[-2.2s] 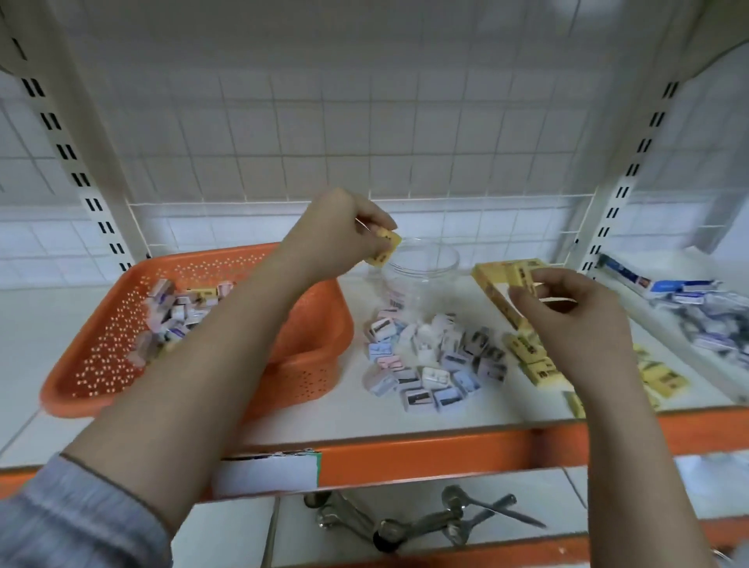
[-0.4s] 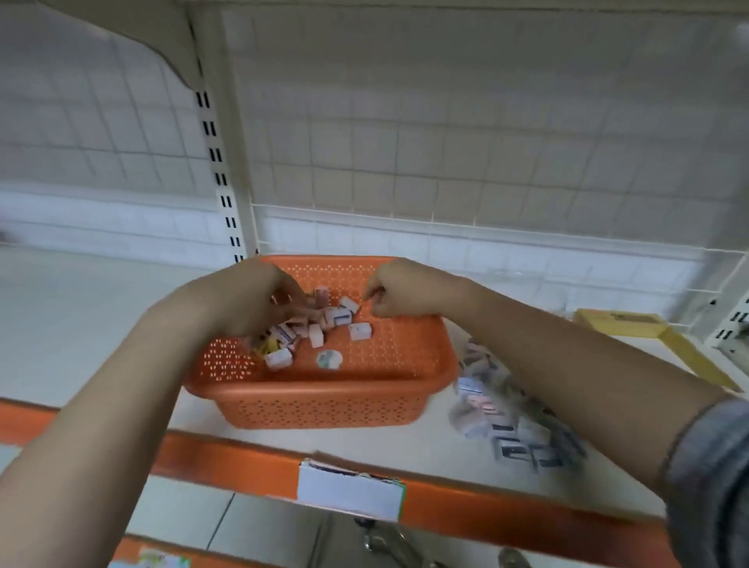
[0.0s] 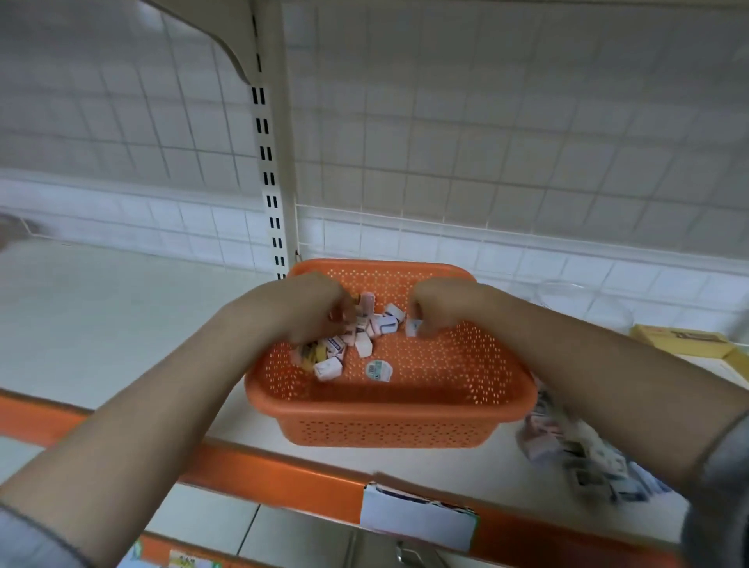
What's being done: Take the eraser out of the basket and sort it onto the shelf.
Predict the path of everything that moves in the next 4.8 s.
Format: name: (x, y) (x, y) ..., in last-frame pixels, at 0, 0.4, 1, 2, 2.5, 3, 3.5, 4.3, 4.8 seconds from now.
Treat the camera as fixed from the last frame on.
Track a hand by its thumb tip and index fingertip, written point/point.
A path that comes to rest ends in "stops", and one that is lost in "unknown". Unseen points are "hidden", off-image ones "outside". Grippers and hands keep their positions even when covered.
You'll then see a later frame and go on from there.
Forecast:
white pencil sharpener: (413, 327) (492, 279) (638, 357) hidden hidden hidden hidden hidden hidden
pale blue pencil sharpener: (394, 312) (394, 312) hidden hidden (395, 314) (508, 266) (660, 382) hidden hidden
pale blue pencil sharpener: (387, 324) (387, 324) (387, 324) (387, 324) (387, 324) (392, 327) (459, 292) (659, 430) hidden
left hand: (346, 323)/(360, 318) (359, 345)/(378, 344) (518, 317)/(516, 317) (523, 364)/(527, 356) (346, 312)/(344, 307) (395, 324)/(386, 320) (473, 293)/(456, 293) (680, 439)/(670, 403) (646, 454)/(641, 417)
right hand: (416, 329)/(421, 317) (478, 283)/(484, 281) (624, 357)/(623, 356) (615, 319)/(607, 317) (404, 312)/(401, 310) (492, 277)/(498, 265) (638, 386)/(641, 388) outside (690, 357)/(672, 349)

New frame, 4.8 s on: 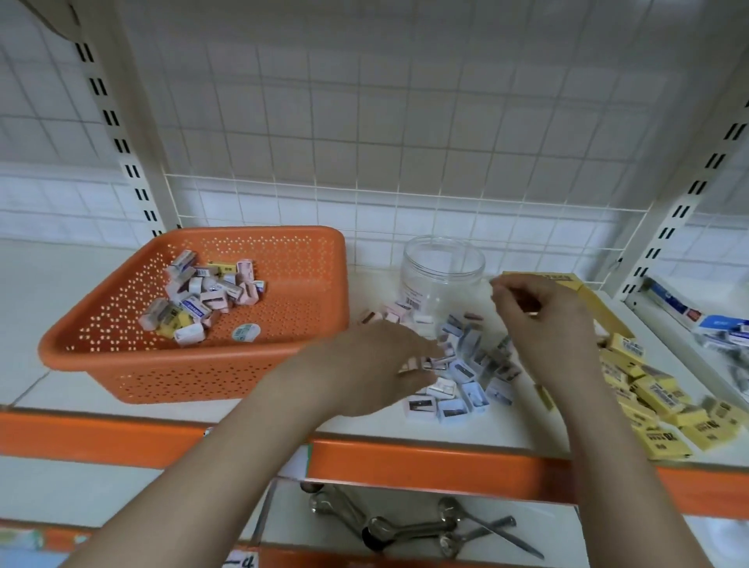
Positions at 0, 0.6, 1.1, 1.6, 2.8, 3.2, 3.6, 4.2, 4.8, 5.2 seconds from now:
pink pencil sharpener: hidden hidden hidden (258, 267) (480, 351) hidden hidden hidden hidden hidden
left hand: (442, 371)/(454, 343) (199, 295)/(215, 296) (173, 290)/(192, 289) (174, 312)/(178, 310) (435, 325)/(431, 299) (378, 325)/(386, 303) (167, 284)/(178, 278) (166, 297)/(188, 295) (208, 320)/(221, 297) (202, 281)/(205, 268)
right hand: (498, 288)/(486, 282) (272, 278)/(274, 276) (241, 309)/(247, 300) (274, 264)/(274, 268) (488, 345)/(482, 346) (475, 322)/(466, 320) (240, 278)/(239, 268) (267, 301)/(251, 287) (298, 302)/(308, 283) (303, 307)/(312, 290)

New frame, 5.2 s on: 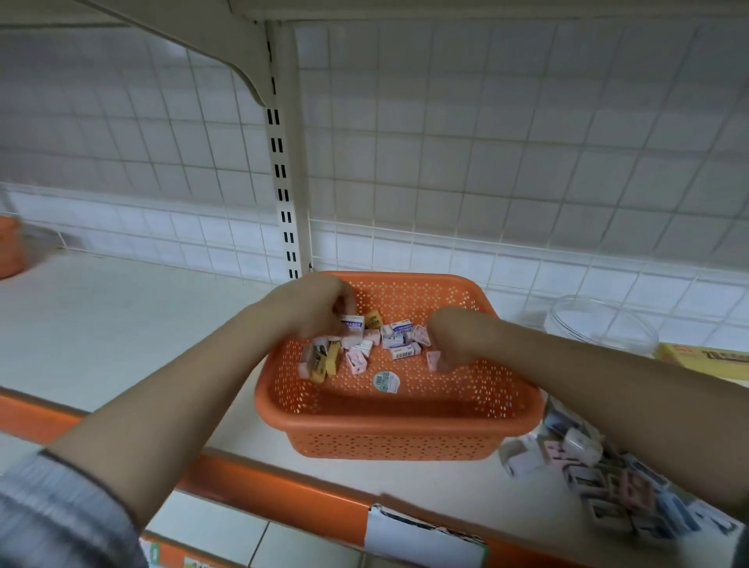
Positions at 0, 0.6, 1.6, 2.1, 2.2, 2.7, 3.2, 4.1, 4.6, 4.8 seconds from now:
blue and white eraser: (351, 323) (358, 324) (697, 407) outside outside outside hidden hidden hidden hidden
pink pencil sharpener: (421, 335) (423, 300) (646, 496) (646, 496) (646, 496) (646, 496) (646, 496) hidden hidden hidden
pale pink pencil sharpener: (434, 361) (434, 361) (434, 361) hidden hidden hidden hidden (442, 350) (539, 334) (618, 377)
blue and white eraser: hidden (399, 326) (399, 326) (399, 326) (399, 326) (399, 326) (399, 326) (399, 326) (405, 328) (418, 311)
left hand: (350, 331)/(353, 318) (368, 334)/(359, 324) (707, 423)/(707, 401) outside outside outside (548, 343)/(558, 341) (370, 318)/(375, 324) (403, 340)/(391, 325) (415, 315)/(405, 307)
right hand: (436, 363)/(454, 349) (419, 309)/(427, 306) outside outside outside outside (725, 369)/(698, 340) (441, 346)/(442, 327) (532, 335)/(547, 329) (611, 373)/(625, 373)

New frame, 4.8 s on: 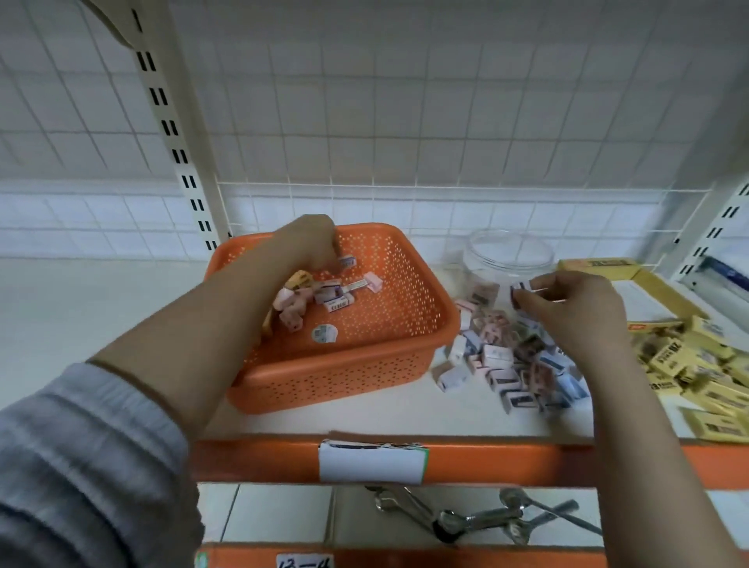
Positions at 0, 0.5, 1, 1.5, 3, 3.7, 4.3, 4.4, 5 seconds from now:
blue and white eraser: (346, 262) (575, 249) outside outside hidden hidden hidden hidden hidden
pink pencil sharpener: (372, 281) (372, 281) hidden hidden (388, 223) (525, 327) hidden hidden hidden
blue and white eraser: (356, 285) (356, 285) (356, 285) (356, 285) (356, 285) (383, 255) (748, 280) outside outside
left hand: (343, 265)/(333, 261) (570, 257)/(580, 240) outside outside (326, 274)/(317, 283) (392, 242)/(386, 246) outside outside outside
right hand: (515, 286)/(526, 285) (746, 376)/(745, 363) outside outside (388, 222)/(386, 218) (531, 305)/(534, 297) outside outside outside

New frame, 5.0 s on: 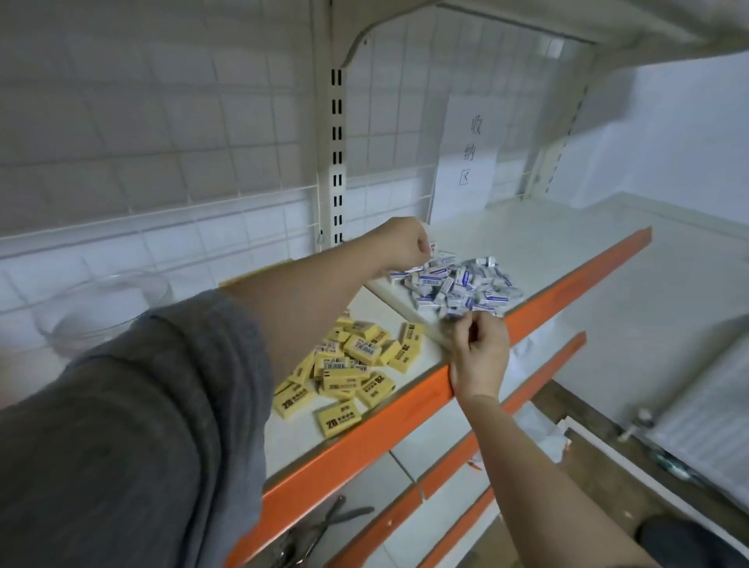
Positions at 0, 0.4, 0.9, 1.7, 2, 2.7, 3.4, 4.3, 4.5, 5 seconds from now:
blue and white eraser: outside outside outside outside outside (360, 301) (426, 243) hidden hidden hidden
left hand: (424, 250)/(426, 257) (232, 278)/(243, 280) outside outside outside (143, 436)/(149, 408) (200, 439)/(217, 422) outside outside outside
right hand: (469, 313)/(465, 338) (337, 272)/(328, 296) outside outside outside (359, 310)/(359, 300) (422, 245)/(417, 246) outside outside outside

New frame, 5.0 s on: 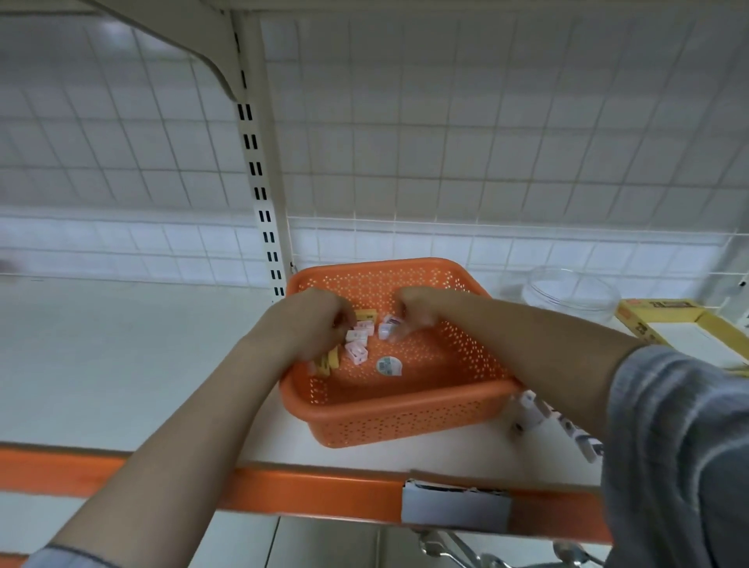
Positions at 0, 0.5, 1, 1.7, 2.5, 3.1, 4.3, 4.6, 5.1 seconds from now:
blue and white eraser: (393, 321) (423, 310) (464, 294) (719, 347) outside outside hidden hidden hidden
pale blue pencil sharpener: (386, 331) (386, 331) (379, 335) (566, 292) hidden hidden hidden hidden hidden
yellow eraser: (365, 315) (365, 315) (365, 315) (365, 315) (365, 315) (365, 315) (364, 317) (377, 321) (408, 311)
left hand: (344, 321)/(359, 321) (350, 313)/(359, 314) (386, 341)/(368, 317) (578, 294)/(566, 302) (611, 403)/(616, 399) (605, 397)/(586, 372) (346, 349)/(350, 357) (344, 345)/(355, 343) (354, 324)/(353, 327)
right hand: (387, 337)/(404, 317) (391, 334)/(394, 317) (457, 278)/(460, 278) (702, 350)/(708, 349) outside outside (377, 326)/(363, 313) (384, 341)/(379, 316) (408, 316)/(418, 313)

